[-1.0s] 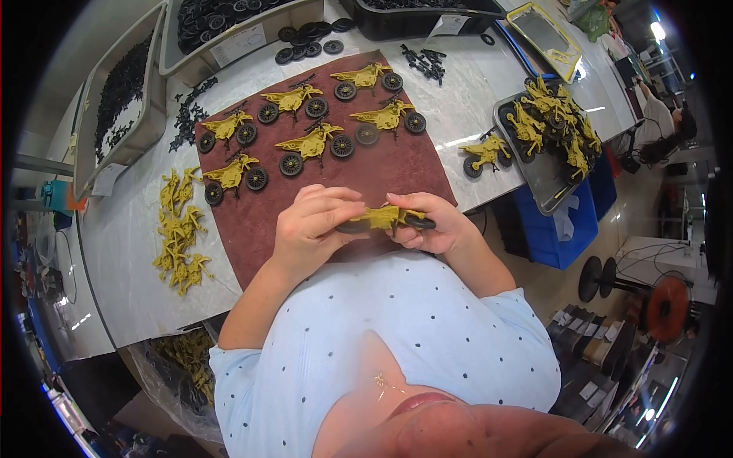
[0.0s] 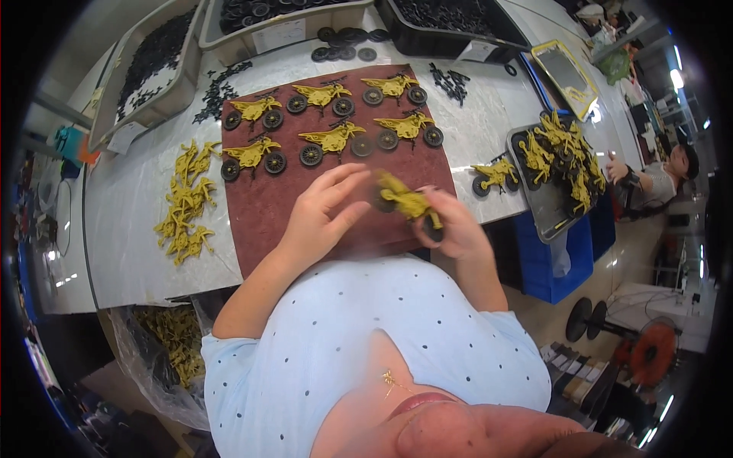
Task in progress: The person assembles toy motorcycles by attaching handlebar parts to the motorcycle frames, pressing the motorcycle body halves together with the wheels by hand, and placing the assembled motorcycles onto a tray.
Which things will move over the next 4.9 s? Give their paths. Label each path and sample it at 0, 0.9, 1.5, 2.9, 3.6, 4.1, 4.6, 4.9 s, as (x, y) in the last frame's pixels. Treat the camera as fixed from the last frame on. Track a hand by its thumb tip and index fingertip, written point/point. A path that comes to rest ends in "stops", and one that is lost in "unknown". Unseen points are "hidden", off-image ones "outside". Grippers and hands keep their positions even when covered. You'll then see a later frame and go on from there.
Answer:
yellow toy motorcycle: (407, 203) (476, 173) (469, 165) (537, 154) (533, 166) (482, 148) (484, 147) (495, 126)
yellow toy motorcycle: (496, 175) (496, 175) (502, 150) (550, 150) (546, 154) (501, 137) (500, 130) (513, 116)
metal tray with yellow taped rim: (564, 78) (564, 78) (564, 78) (562, 77) (596, 161) (553, 185) (537, 183) (531, 186)
left hand: (366, 200)/(368, 178) (278, 188)/(281, 175) (310, 183)/(314, 172) (378, 164)/(388, 151) (503, 170)/(532, 146) (442, 158)/(469, 127) (449, 158)/(477, 119) (451, 133)/(480, 96)
right hand: (431, 188)/(415, 199) (529, 186)/(542, 185) (469, 191)/(478, 147) (572, 116)/(571, 115) (592, 229)/(592, 223) (545, 253)/(546, 246) (531, 250)/(531, 244) (523, 253)/(522, 246)

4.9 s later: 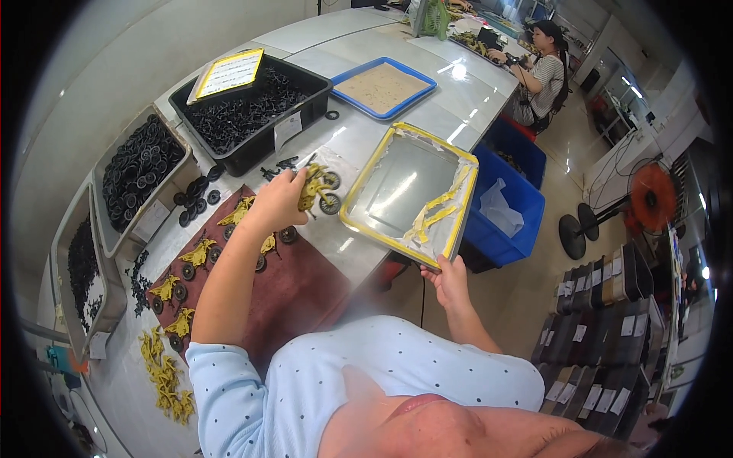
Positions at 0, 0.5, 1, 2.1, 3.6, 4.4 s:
yellow toy motorcycle: (313, 195) (393, 214) (390, 183) (408, 151) (349, 166) (349, 166)
yellow toy motorcycle: (316, 177) (405, 206) (394, 178) (409, 146) (347, 159) (347, 159)
yellow motorcycle body half: hidden hidden hidden hidden (148, 347) (180, 314)
left hand: (301, 218)/(304, 169) (367, 224)/(389, 183) (282, 272)/(287, 239) (221, 343)/(214, 318) (151, 364)/(152, 363) (182, 333)/(170, 316)
right hand: (442, 254)/(439, 249) (412, 239)/(433, 202) (400, 201)/(396, 172) (379, 158)/(376, 132) (258, 256)/(254, 244) (184, 320)/(186, 320)

